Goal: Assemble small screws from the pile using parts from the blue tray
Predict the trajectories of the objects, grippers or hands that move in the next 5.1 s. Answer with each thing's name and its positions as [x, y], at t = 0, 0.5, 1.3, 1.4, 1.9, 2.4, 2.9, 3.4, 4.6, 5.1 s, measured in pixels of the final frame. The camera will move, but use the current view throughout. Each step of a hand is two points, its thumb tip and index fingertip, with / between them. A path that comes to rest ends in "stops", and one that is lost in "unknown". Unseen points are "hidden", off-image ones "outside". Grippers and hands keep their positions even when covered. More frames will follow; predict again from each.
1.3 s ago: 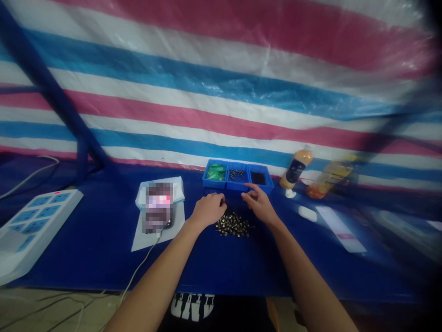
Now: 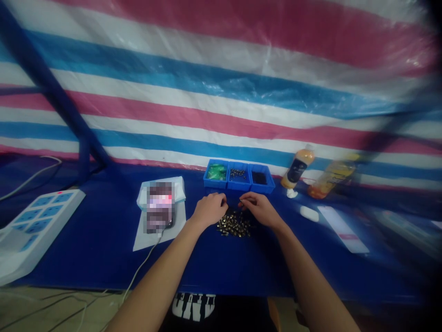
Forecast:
small metal screw: hidden hidden hidden hidden [238, 212] [242, 205] [244, 203] [250, 197] [245, 196] [247, 192]
right hand: [243, 201]/[240, 200] [243, 199]/[239, 195] [247, 189]/[244, 189] [246, 190]/[246, 184] [241, 211]/[237, 212] [246, 208]/[240, 206] [247, 205]/[243, 203] [249, 195]/[253, 205] [249, 192]/[249, 194] [248, 195]/[246, 191]

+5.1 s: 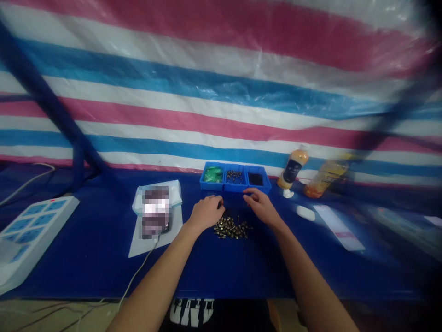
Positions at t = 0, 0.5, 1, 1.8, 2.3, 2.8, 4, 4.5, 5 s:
small metal screw: hidden hidden hidden hidden [230, 215] [246, 199] [241, 206] [238, 205] hidden
right hand: [245, 197]/[243, 193] [242, 214]/[238, 214] [242, 201]/[242, 202] [240, 218]/[234, 218] [233, 215]/[229, 216] [245, 196]/[251, 204] [245, 208]/[240, 206] [240, 206]/[243, 209] [249, 191]/[251, 182]

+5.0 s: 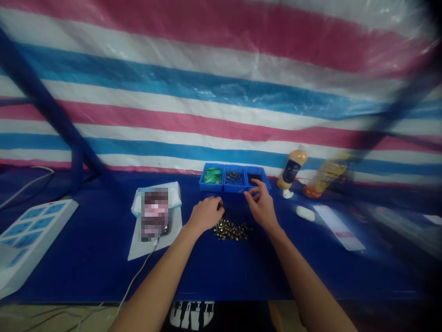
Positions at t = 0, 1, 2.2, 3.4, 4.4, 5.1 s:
small metal screw: hidden hidden hidden hidden [246, 225] [244, 206]
right hand: [248, 192]/[250, 182] [243, 201]/[242, 202] [250, 207]/[246, 206] [244, 205]/[248, 212] [248, 226]/[248, 226] [247, 207]/[243, 207]

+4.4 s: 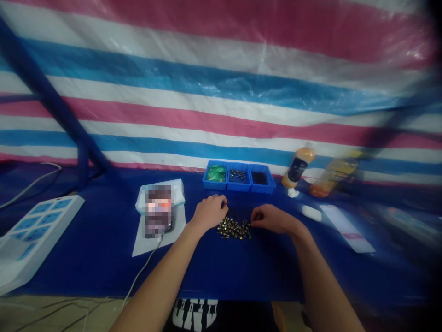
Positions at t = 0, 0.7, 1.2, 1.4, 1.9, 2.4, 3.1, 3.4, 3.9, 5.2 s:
small metal screw: [251, 223] [248, 204] [242, 202] [240, 201] hidden hidden hidden hidden hidden hidden
right hand: [253, 225]/[253, 225] [252, 206]/[247, 205] [244, 203]/[243, 201] [244, 201]/[242, 201] [249, 191]/[248, 191] [244, 226]/[242, 220] [247, 214]/[243, 215] [244, 219]/[240, 217] [244, 214]/[239, 214] [249, 191]/[249, 202]

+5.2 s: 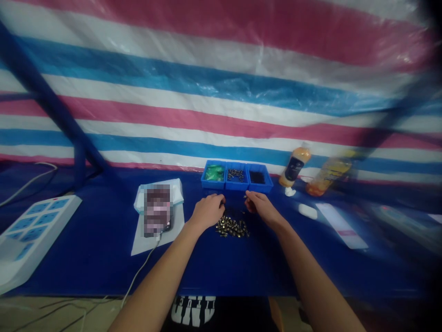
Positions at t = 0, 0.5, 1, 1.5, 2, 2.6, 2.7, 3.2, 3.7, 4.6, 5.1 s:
small metal screw: hidden hidden hidden hidden hidden hidden hidden [241, 220] [240, 209] [242, 207] hidden
right hand: [246, 190]/[246, 201] [243, 214]/[244, 209] [246, 207]/[242, 205] [243, 201]/[241, 199] [247, 200]/[245, 200] [248, 189]/[248, 184] [246, 193]/[245, 187] [243, 222]/[241, 221] [245, 211]/[240, 212] [244, 207]/[243, 208] [245, 193]/[245, 190]

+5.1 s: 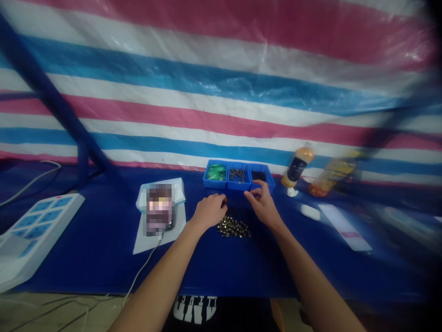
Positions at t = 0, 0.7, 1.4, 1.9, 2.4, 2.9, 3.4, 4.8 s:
small metal screw: hidden hidden [238, 220] [243, 201] [248, 198] hidden hidden hidden
right hand: [248, 193]/[247, 190] [239, 221]/[239, 218] [240, 221]/[239, 221] [247, 203]/[242, 202] [249, 198]/[253, 208] [242, 216]/[243, 212] [244, 219]/[243, 218] [249, 200]/[242, 199]

